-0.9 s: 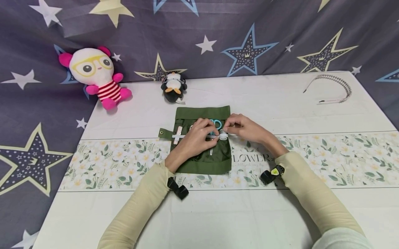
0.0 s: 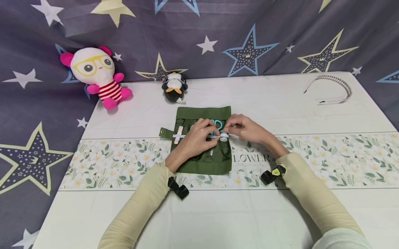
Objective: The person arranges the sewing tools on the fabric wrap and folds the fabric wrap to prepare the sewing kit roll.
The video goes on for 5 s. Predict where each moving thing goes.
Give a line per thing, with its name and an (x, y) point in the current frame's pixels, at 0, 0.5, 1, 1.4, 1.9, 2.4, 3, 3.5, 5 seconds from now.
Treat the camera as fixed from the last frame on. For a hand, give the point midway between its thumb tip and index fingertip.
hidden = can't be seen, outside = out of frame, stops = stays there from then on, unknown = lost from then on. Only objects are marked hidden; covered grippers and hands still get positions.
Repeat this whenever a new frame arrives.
left hand: (214, 137) (213, 136) (200, 137) (185, 143) (170, 153) (163, 164) (164, 171) (164, 171) (164, 167)
right hand: (221, 131) (222, 125) (226, 116) (230, 109) (227, 106) stops

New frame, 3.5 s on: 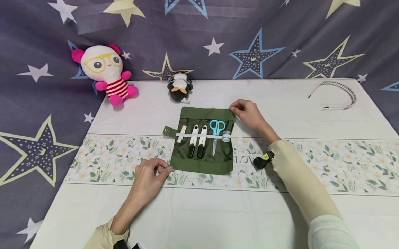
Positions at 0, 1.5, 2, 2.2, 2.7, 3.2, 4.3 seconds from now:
green fabric tool wrap: (204, 140) (205, 139) (210, 137) (213, 135) (217, 131) (224, 128) (229, 130)
small white tape roll: (226, 136) (227, 137) (230, 140) (231, 141) (232, 142) (234, 144) (231, 147)
left hand: (167, 168) (167, 165) (166, 149) (167, 142) (172, 128) (182, 116) (192, 109)
right hand: (227, 108) (229, 109) (241, 113) (244, 115) (254, 125) (261, 136) (260, 154)

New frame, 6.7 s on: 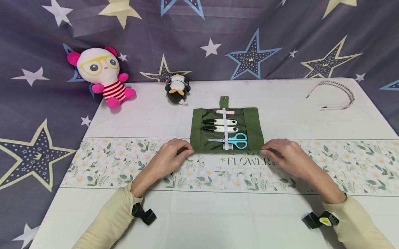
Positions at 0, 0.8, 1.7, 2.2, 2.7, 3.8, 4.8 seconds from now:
left hand: (189, 151) (189, 138) (190, 132) (194, 139) (196, 139) (191, 138) (191, 135)
right hand: (257, 152) (255, 137) (253, 132) (253, 132) (251, 134) (251, 142) (250, 131)

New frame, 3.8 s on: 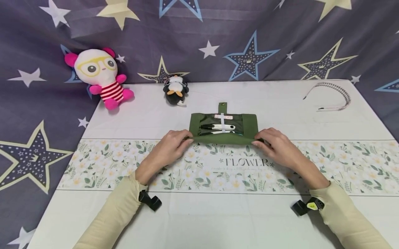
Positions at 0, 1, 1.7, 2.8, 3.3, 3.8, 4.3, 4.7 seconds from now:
left hand: (189, 139) (190, 136) (188, 128) (189, 125) stops
right hand: (249, 142) (248, 132) (248, 125) (246, 124) (241, 117) (226, 106) (220, 107) (219, 106)

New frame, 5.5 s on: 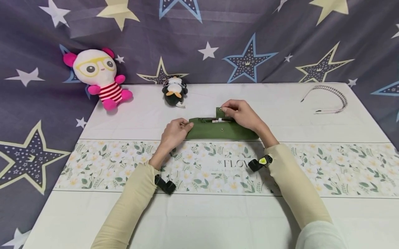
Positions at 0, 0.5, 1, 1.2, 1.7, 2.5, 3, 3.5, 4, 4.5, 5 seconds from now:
right hand: (217, 110) (217, 115) (219, 126) (220, 128) (220, 131) (218, 136) (219, 136) (220, 136) (218, 134) (238, 123) (250, 127)

